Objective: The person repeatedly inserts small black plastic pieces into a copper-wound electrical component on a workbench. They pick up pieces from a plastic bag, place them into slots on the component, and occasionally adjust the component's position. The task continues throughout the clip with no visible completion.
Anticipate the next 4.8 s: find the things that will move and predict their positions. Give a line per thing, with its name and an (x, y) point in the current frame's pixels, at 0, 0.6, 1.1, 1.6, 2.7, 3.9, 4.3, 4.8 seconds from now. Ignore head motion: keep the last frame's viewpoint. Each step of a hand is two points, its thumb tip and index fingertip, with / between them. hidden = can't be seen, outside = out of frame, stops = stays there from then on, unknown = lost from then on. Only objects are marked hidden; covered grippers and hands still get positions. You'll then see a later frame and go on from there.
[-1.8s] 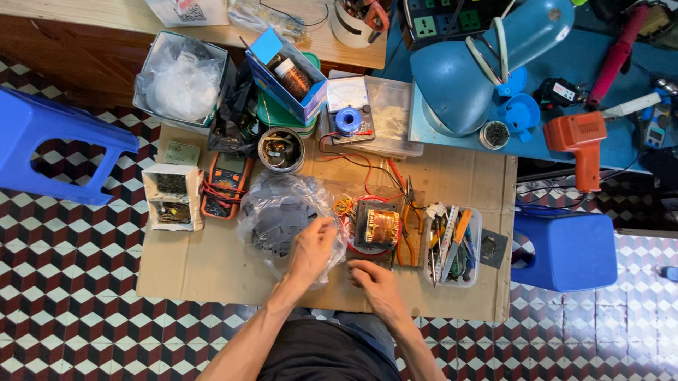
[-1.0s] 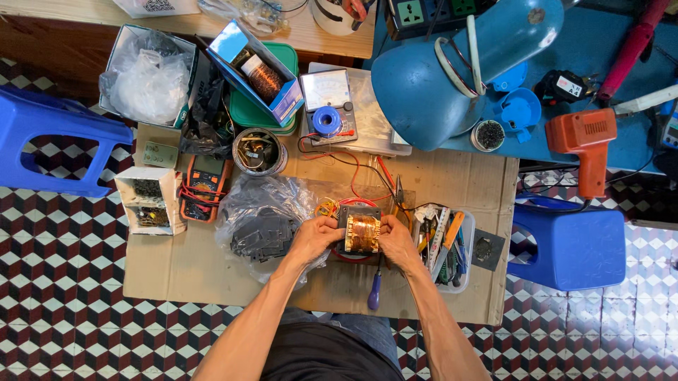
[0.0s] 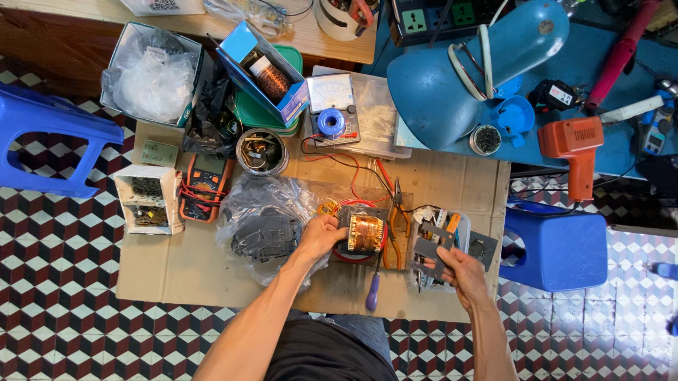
dark E-shaped lamination plate: (431, 251) (392, 228) (401, 226) (378, 286) hidden hidden hidden hidden
dark E-shaped lamination plate: hidden (349, 228) (337, 228) (274, 233) hidden hidden hidden hidden
dark E-shaped lamination plate: hidden hidden hidden hidden hidden (399, 297) (367, 302) (280, 247)
dark E-shaped lamination plate: hidden hidden hidden hidden hidden (345, 232) (320, 232) hidden
left hand: (355, 229)/(344, 227) (353, 230)/(340, 226) (336, 224)/(329, 226) (261, 231)/(258, 229) (355, 230)/(348, 224) (348, 228)/(346, 224) (320, 227)/(317, 226) (247, 228)/(241, 217)
right hand: (441, 251)/(436, 255) (396, 224)/(393, 223) (398, 219)/(397, 213) (383, 285)/(378, 280) (373, 233)/(373, 226) (402, 294)/(396, 289) (367, 300)/(365, 285) (273, 256)/(282, 235)

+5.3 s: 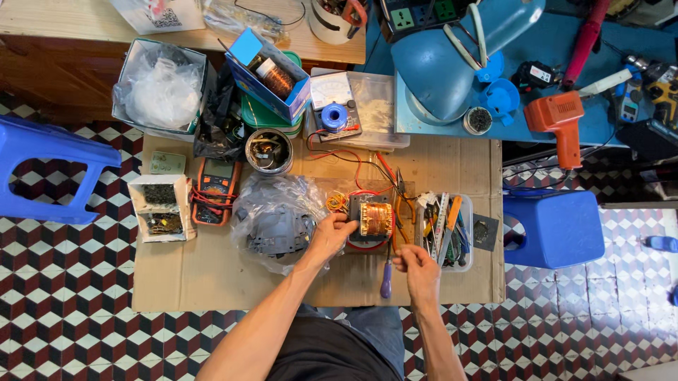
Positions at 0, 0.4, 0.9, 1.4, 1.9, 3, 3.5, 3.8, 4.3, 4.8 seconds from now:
dark E-shaped lamination plate: hidden hidden hidden (403, 221) (420, 266) (273, 236) hidden hidden hidden hidden
left hand: (362, 218)/(349, 212) (364, 212)/(344, 211) (358, 213)/(349, 211) (363, 213)/(345, 210) (357, 213)/(357, 212) (249, 239)/(244, 231) (359, 216)/(346, 213) stops
right hand: (405, 247)/(399, 244) (386, 213)/(383, 212) (373, 216)/(378, 215) (402, 218)/(398, 213) (421, 260)/(415, 259) (278, 234)/(280, 232) (397, 235)/(393, 238) (373, 216)/(374, 212) (380, 216)/(378, 216) (430, 231)/(425, 234)

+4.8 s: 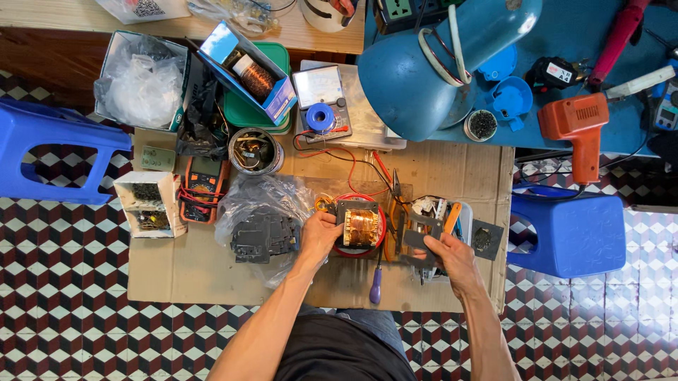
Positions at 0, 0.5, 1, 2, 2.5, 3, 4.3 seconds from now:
dark E-shaped lamination plate: (421, 239) (407, 256) (395, 228) (393, 223) (403, 283) (343, 286) hidden
left hand: (353, 218)/(339, 216) (343, 222)/(342, 220) (339, 218)/(337, 221) (331, 205)/(330, 212) (321, 197)/(317, 196) (333, 200)/(323, 189) (229, 246)/(233, 245)
right hand: (427, 238)/(423, 241) (411, 252)/(410, 255) (392, 230)/(405, 225) (391, 225)/(395, 222) (398, 278)/(397, 274) (337, 283)/(339, 279) (292, 287)/(288, 281)

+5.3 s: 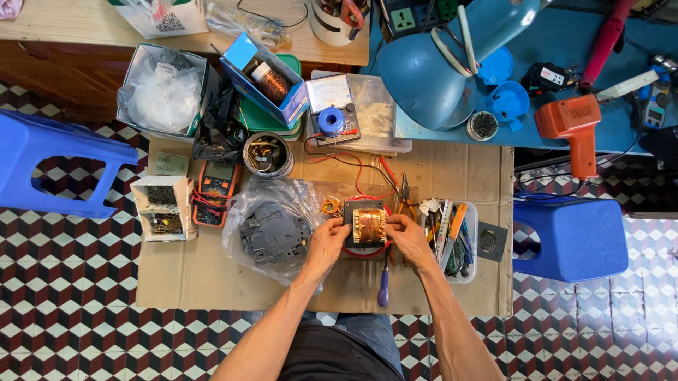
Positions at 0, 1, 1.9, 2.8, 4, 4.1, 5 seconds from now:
dark E-shaped lamination plate: hidden hidden (413, 279) (276, 237) hidden hidden hidden
dark E-shaped lamination plate: hidden hidden hidden hidden (395, 240) (407, 244) (401, 298)
left hand: (351, 223)/(348, 218) (364, 223)/(352, 217) (350, 219)/(349, 222) (239, 231)/(234, 221) (360, 229)/(344, 228) (363, 222)/(350, 221) (347, 218)/(341, 223)
right hand: (381, 220)/(382, 216) (388, 236)/(385, 243) (420, 280)/(415, 272) (293, 244)/(293, 231) (389, 238)/(386, 237) (407, 242)/(405, 238) (407, 298)/(407, 286)

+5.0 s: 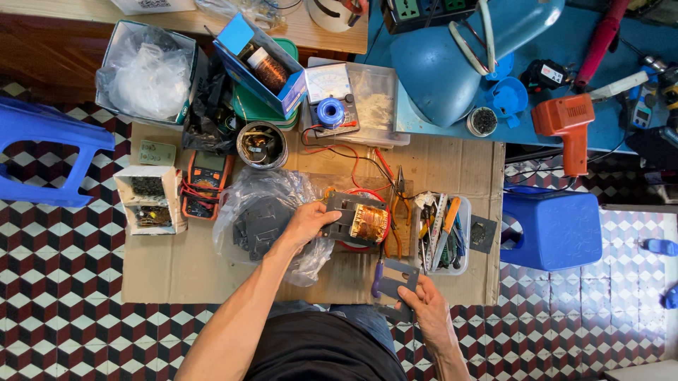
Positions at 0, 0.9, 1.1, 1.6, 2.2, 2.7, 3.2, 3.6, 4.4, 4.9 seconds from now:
dark E-shaped lamination plate: hidden hidden hidden hidden (423, 242) (404, 280) (351, 267) (270, 226) hidden hidden
dark E-shaped lamination plate: hidden hidden hidden hidden hidden (342, 217) (275, 226) hidden hidden hidden
left hand: (344, 210)/(337, 214) (289, 229)/(289, 219) (346, 218)/(339, 212) (355, 219)/(345, 215) (355, 219)/(344, 216) (343, 212)/(343, 217) (270, 221)/(275, 224) (244, 231)/(242, 222) (350, 219)/(344, 221) (350, 220)/(340, 220)
right hand: (402, 288)/(401, 277) (327, 256)/(325, 250) (392, 246)/(388, 248) (373, 226)/(372, 226) (426, 241)/(423, 243) (412, 281)/(406, 278) (362, 262)/(359, 247) (304, 236)/(305, 225) (364, 224)/(369, 218) (413, 238)/(410, 235)

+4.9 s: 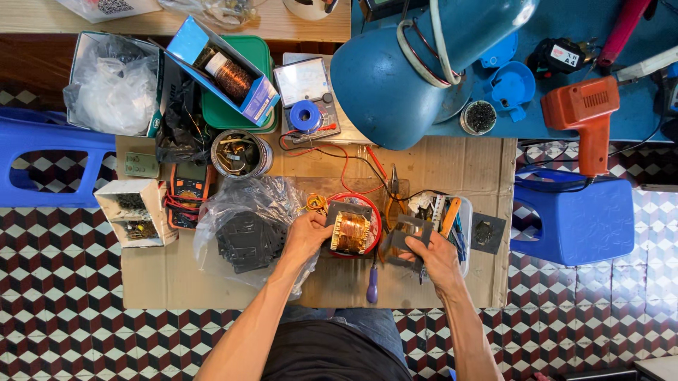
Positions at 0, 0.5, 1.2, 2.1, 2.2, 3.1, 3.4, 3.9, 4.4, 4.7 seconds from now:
dark E-shaped lamination plate: (409, 241) (397, 242) (394, 219) (250, 232) hidden hidden hidden hidden hidden hidden
dark E-shaped lamination plate: hidden (324, 223) (259, 230) hidden hidden hidden hidden hidden hidden hidden
dark E-shaped lamination plate: hidden hidden hidden hidden hidden hidden hidden (418, 257) (398, 226) (395, 218)
left hand: (340, 222)/(331, 221) (327, 223)/(329, 227) (250, 235)/(229, 222) (210, 252)/(187, 230) (243, 248)/(230, 225) (336, 222)/(333, 217) (334, 220)/(333, 215) (334, 218)/(335, 212) (338, 220)/(335, 212) (330, 218)/(331, 213)
right hand: (409, 240)/(407, 235) (400, 238)/(400, 235) (386, 219)/(393, 213) (261, 248)/(268, 224) (285, 269)/(289, 250) (363, 223)/(365, 220) (369, 226)/(368, 226) (428, 251)/(424, 252) (398, 231)/(404, 231) (387, 224)/(404, 216)

